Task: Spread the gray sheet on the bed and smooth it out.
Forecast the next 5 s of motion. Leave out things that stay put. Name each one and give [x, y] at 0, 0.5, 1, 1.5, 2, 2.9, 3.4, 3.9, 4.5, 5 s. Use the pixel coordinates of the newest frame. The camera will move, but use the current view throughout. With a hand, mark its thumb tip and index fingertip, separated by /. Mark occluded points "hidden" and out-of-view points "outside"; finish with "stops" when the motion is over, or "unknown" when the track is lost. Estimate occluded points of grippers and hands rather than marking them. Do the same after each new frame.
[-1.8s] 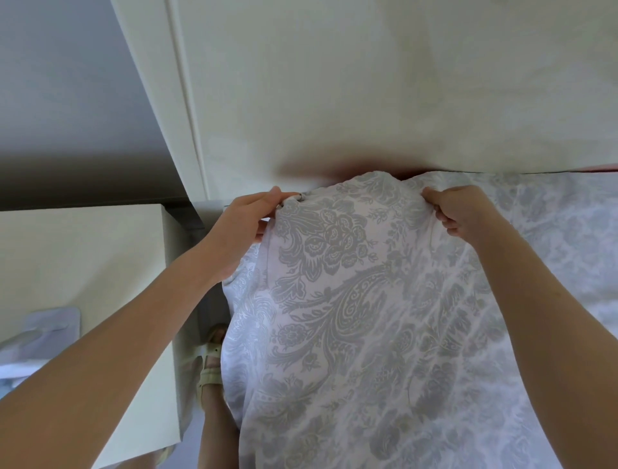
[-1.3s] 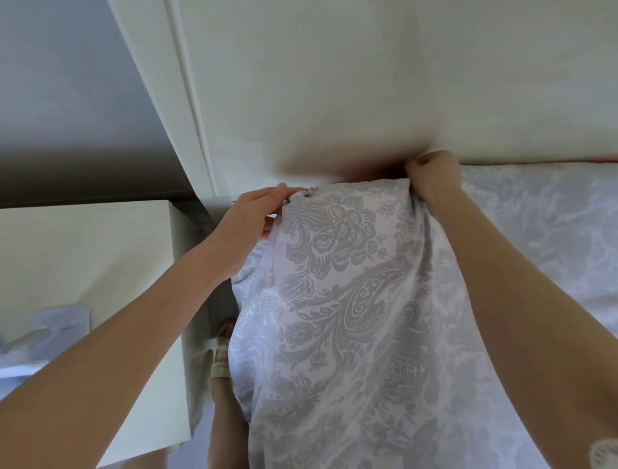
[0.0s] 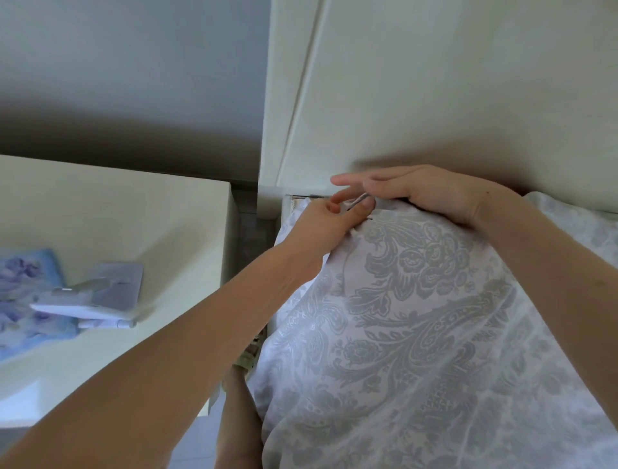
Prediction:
gray floral bed sheet: [425, 343] [419, 344] [410, 343] [370, 329] [379, 325] [359, 330] [369, 333] [370, 334] [371, 326] [363, 315]
left hand: [375, 201]/[364, 218] [368, 189]/[349, 219] [315, 226]/[349, 267] [292, 179]/[328, 191] [307, 177]/[339, 193] [256, 232]/[270, 252] [269, 258]/[290, 271] [240, 258]/[273, 261] [289, 208]/[329, 238] [259, 180]/[292, 192]
right hand: [361, 189]/[333, 187] [364, 153]/[337, 185] [361, 139]/[340, 209] [305, 166]/[308, 207] [359, 145]/[353, 172] [314, 212]/[315, 197] [320, 215]/[320, 198] [318, 216]/[321, 200] [316, 217]/[323, 200] [299, 208]/[310, 197]

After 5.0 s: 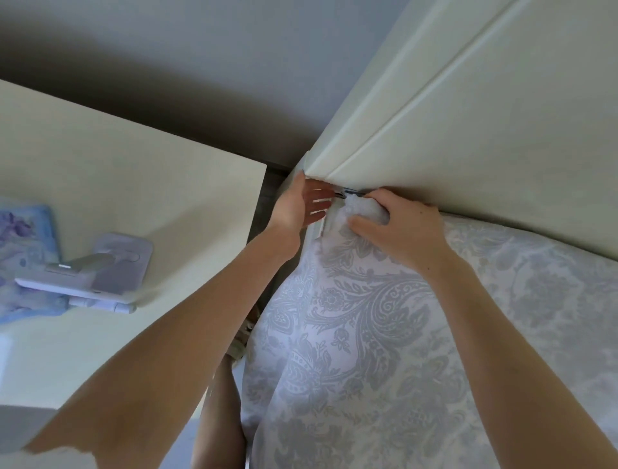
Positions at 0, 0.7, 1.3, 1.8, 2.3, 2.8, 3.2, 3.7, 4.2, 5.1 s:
gray floral bed sheet: [396, 348] [413, 364] [398, 379] [379, 368] [368, 366] [378, 363] [388, 374] [525, 393] [539, 393] [601, 456]
left hand: [301, 170]/[333, 190] [336, 188]/[343, 202] [283, 284]/[300, 294] [272, 300]/[286, 310] [299, 305]/[309, 315] [290, 280]/[302, 307] [293, 221]/[312, 212] [338, 198]/[324, 202] [526, 271]/[539, 257] [507, 257]/[508, 237]
right hand: [346, 213]/[358, 201] [350, 219]/[373, 200] [319, 270]/[315, 273] [300, 258]/[314, 268] [289, 276]/[329, 281] [275, 262]/[308, 267] [359, 226]/[355, 229] [427, 278]/[428, 254] [612, 298]/outside [510, 335]/[525, 330]

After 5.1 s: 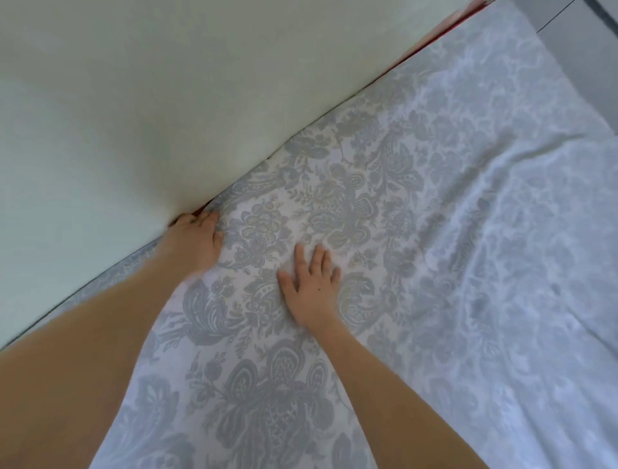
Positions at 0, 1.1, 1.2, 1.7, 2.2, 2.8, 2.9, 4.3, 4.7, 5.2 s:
gray floral bed sheet: [406, 271] outside outside outside outside outside outside outside outside outside
left hand: [218, 226]/[212, 207] outside outside outside outside outside outside outside outside outside
right hand: [284, 271]/[300, 246] outside outside outside outside outside outside outside outside outside

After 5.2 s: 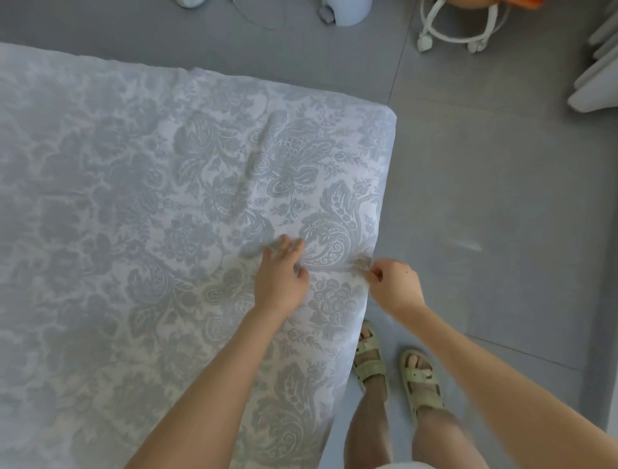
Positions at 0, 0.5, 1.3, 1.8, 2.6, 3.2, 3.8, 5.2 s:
gray floral bed sheet: [179, 251] [191, 222] [77, 351] [77, 351] outside outside outside outside
left hand: [301, 263]/[301, 235] [319, 198]/[310, 176] [212, 315]/[217, 299] outside outside outside outside outside
right hand: [371, 270]/[383, 285] [370, 205]/[379, 222] [255, 239]/[270, 238] outside outside outside outside outside

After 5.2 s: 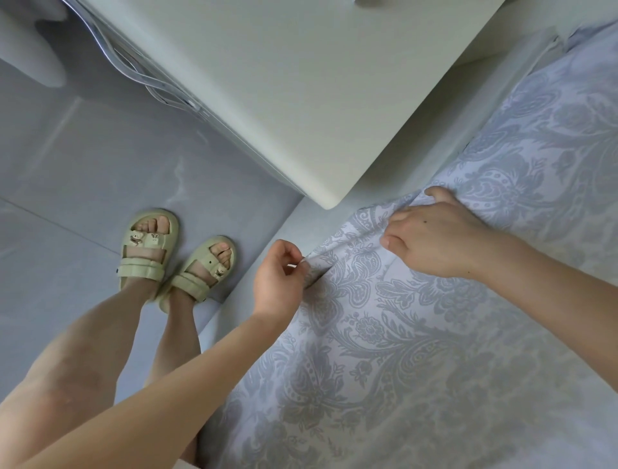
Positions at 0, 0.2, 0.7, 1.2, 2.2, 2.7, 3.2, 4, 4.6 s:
gray floral bed sheet: [444, 319] [449, 317] [481, 326] [482, 313] [463, 283] [450, 285] [449, 294] [427, 297] [450, 301]
left hand: [303, 262]/[301, 261] [309, 274]/[323, 273] [388, 274]/[404, 277] [350, 238]/[377, 280] [433, 166]/[426, 199] [473, 111]/[477, 147] [500, 78]/[483, 130] [498, 75]/[489, 126] [359, 271]/[373, 277]
right hand: [378, 231]/[394, 246] [370, 238]/[405, 253] [396, 240]/[425, 269] [390, 167]/[402, 220] [490, 103]/[493, 116] [484, 83]/[501, 107] [568, 51]/[564, 84] [531, 39]/[538, 71] [435, 200]/[414, 215]

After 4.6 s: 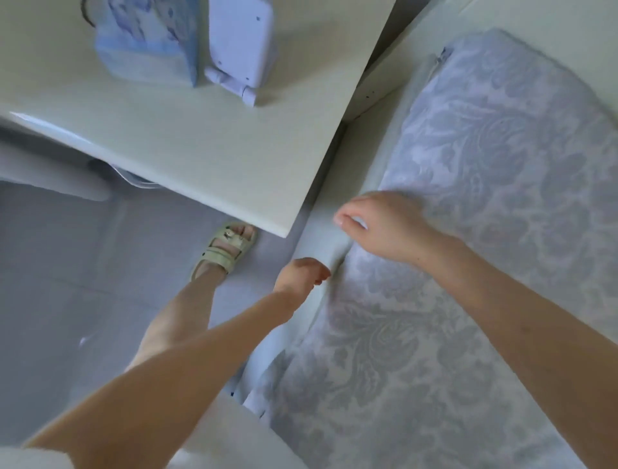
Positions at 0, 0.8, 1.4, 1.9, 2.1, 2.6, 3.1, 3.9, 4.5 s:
gray floral bed sheet: [464, 290] [364, 436] [357, 458] [360, 435] [365, 430] [378, 401] [384, 381] [389, 367] [364, 461]
left hand: [321, 278]/[332, 280] [265, 391]/[260, 397] [293, 424]/[315, 441] [270, 401]/[299, 424] [274, 397]/[300, 424] [292, 323]/[322, 345] [306, 290]/[341, 306] [290, 311]/[321, 326] [213, 413]/[238, 430]
right hand: [340, 214]/[341, 226] [271, 366]/[290, 353] [278, 395]/[316, 398] [264, 352]/[298, 347] [287, 328]/[324, 322] [299, 281]/[340, 291] [308, 278]/[348, 273] [303, 283]/[345, 267] [230, 416]/[258, 413]

